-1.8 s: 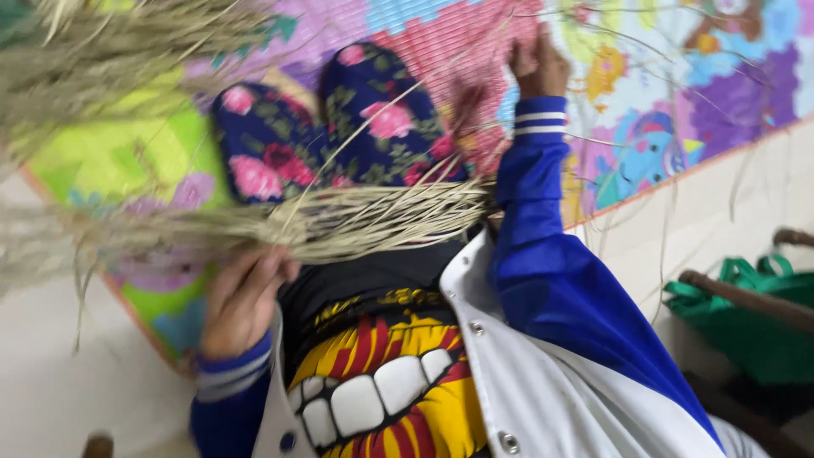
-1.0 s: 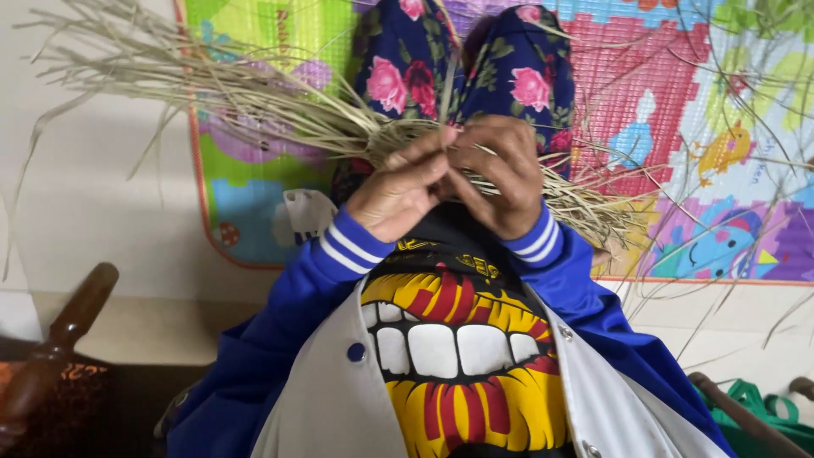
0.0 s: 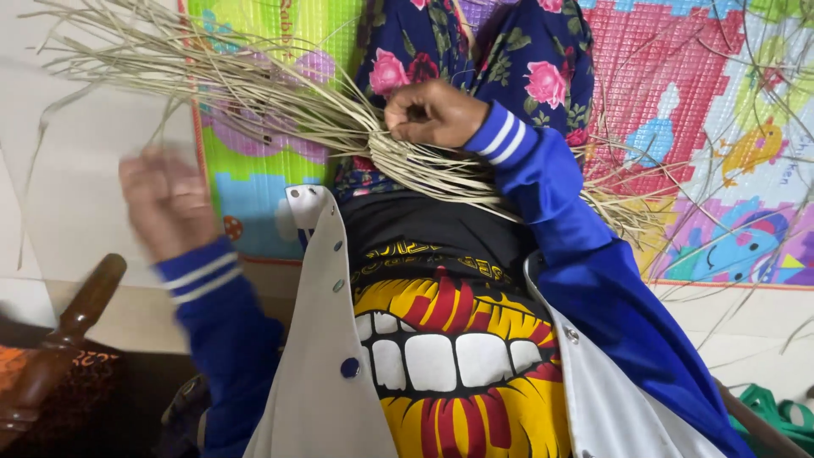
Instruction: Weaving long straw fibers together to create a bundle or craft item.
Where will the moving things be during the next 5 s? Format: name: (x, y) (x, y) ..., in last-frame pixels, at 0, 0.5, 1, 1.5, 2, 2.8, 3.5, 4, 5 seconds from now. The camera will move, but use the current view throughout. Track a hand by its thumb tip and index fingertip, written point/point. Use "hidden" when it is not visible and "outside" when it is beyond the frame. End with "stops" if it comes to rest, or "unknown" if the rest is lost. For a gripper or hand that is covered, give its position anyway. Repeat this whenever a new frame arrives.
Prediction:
single straw strand: (305, 137) (387, 125) (371, 136) (380, 135) (410, 107) (467, 74) (473, 86) (482, 82) (491, 76)
left hand: (134, 166)/(133, 151) (381, 137)/(375, 125) (362, 142)/(354, 138) (373, 147)/(366, 141) (368, 153)/(365, 148) (375, 152)/(370, 149) (374, 149)/(372, 146) (374, 144)/(374, 137) (368, 150)/(367, 138)
right hand: (400, 135)/(397, 133) (400, 129)/(400, 125) (391, 132)/(394, 132) (393, 135)/(396, 134) (450, 71)/(447, 73) (371, 142)/(370, 129) (386, 155)/(385, 151) (391, 153)/(377, 123) (400, 153)/(405, 155)

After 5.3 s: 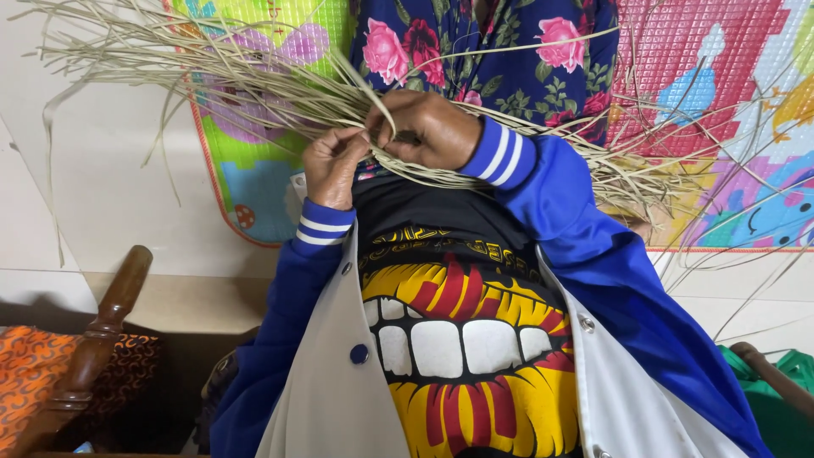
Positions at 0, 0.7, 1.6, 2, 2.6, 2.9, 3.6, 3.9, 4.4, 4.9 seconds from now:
single straw strand: (477, 53) (479, 54) (490, 54) (500, 64) hidden hidden hidden hidden hidden hidden
left hand: (372, 137)/(366, 129) (377, 140)/(369, 133) (370, 142)/(368, 142) (368, 138)/(369, 137) (377, 133)/(372, 139) (378, 130)/(372, 143) (368, 128)/(367, 149) (365, 125)/(369, 154) stops
right hand: (381, 146)/(382, 146) (388, 152)/(395, 148) (379, 119)/(379, 110) (388, 132)/(397, 131) (392, 132)/(389, 126) (394, 139)/(385, 136) (403, 156)/(396, 152) (399, 155)/(403, 146) (389, 147)/(398, 135) (385, 149)/(401, 147)

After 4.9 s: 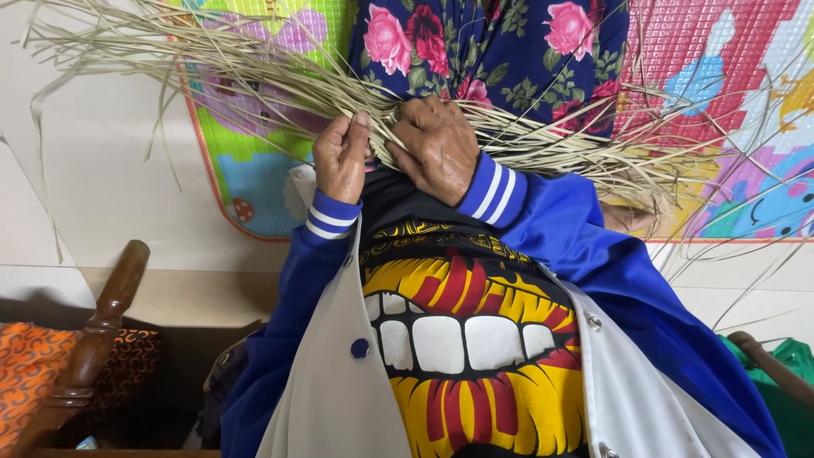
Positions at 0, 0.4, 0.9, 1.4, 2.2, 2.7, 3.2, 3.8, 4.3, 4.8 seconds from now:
left hand: (361, 115)/(371, 144) (370, 134)/(374, 129) (370, 144)/(370, 139) (373, 144)/(373, 141) (371, 133)/(370, 135) (366, 130)/(368, 133) (367, 128)/(369, 135) (365, 128)/(369, 132) (371, 129)/(366, 137) (375, 128)/(368, 135)
right hand: (383, 142)/(399, 139) (407, 105)/(410, 117) (399, 156)/(381, 125) (380, 130)/(383, 125) (386, 146)/(384, 143) (383, 144)/(382, 141) (387, 128)/(387, 123) (387, 131)/(383, 121) (410, 138)/(422, 135) (473, 120)/(478, 107)

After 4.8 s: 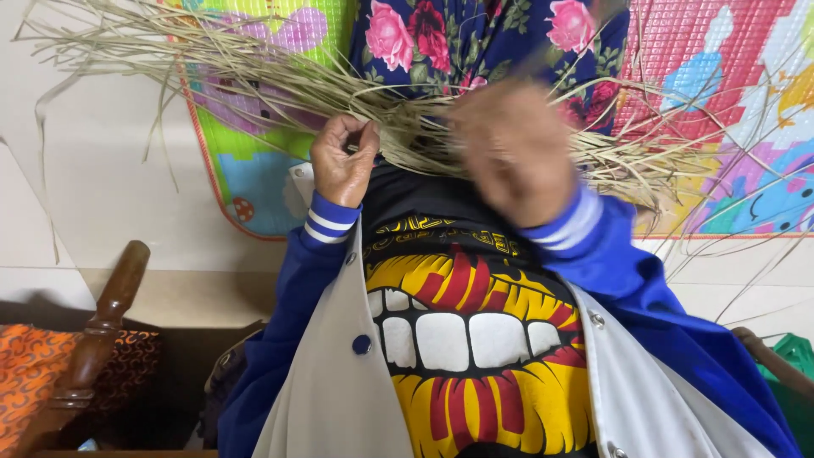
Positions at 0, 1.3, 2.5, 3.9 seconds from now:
bundle of long straw fibers, partly woven: (397, 127) (386, 131) (398, 131) (424, 110)
left hand: (375, 128)/(368, 135) (378, 138)/(370, 133) (366, 131)/(371, 143) (404, 128)/(404, 126)
right hand: (474, 120)/(480, 108) (397, 136)/(393, 141) unknown

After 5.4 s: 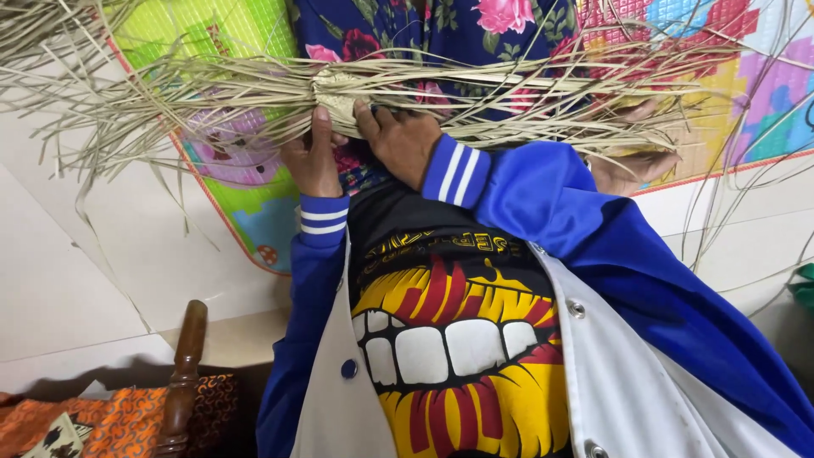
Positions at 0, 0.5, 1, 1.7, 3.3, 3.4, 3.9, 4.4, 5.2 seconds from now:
bundle of long straw fibers, partly woven: (341, 99) (337, 96) (339, 90) (325, 95) (334, 97) (334, 97) (338, 106) (343, 108) (344, 119)
left hand: (319, 109)/(315, 102) (325, 116)/(322, 109) (319, 111)/(320, 104) (326, 115)/(322, 107) (335, 122)/(329, 108) (336, 120)/(331, 112) (287, 144)/(266, 139) (314, 137)/(311, 148) (324, 144)/(329, 143)
right hand: (376, 127)/(358, 97) (376, 125)/(348, 96) (375, 134)/(357, 88) (319, 94)/(318, 86) (315, 103)/(310, 96) (343, 100)/(326, 90) (338, 93)/(325, 94) (337, 100)/(334, 99) (343, 114)/(335, 113)

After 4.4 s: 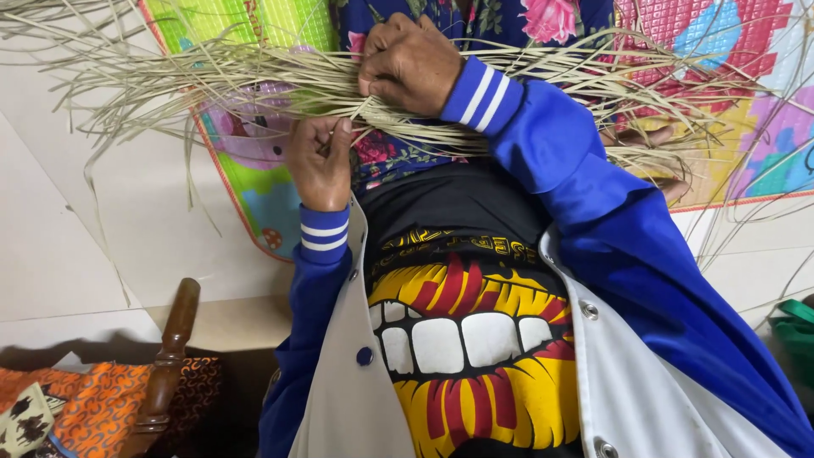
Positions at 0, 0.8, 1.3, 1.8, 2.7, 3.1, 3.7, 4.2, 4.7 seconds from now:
left hand: (348, 122)/(343, 133) (353, 131)/(357, 131) (358, 133)/(363, 128) (357, 131)/(364, 126) (358, 131)/(363, 119) (359, 129)/(365, 126) (360, 129)/(367, 118) (356, 130)/(362, 122) (355, 139)/(359, 127)
right hand: (374, 89)/(370, 87) (374, 103)/(367, 102) (361, 110)/(380, 100) (375, 115)/(369, 101) (368, 99)/(394, 95) (376, 110)/(374, 96) (375, 117)/(369, 91) (349, 44)/(344, 24) (330, 121)/(329, 116)

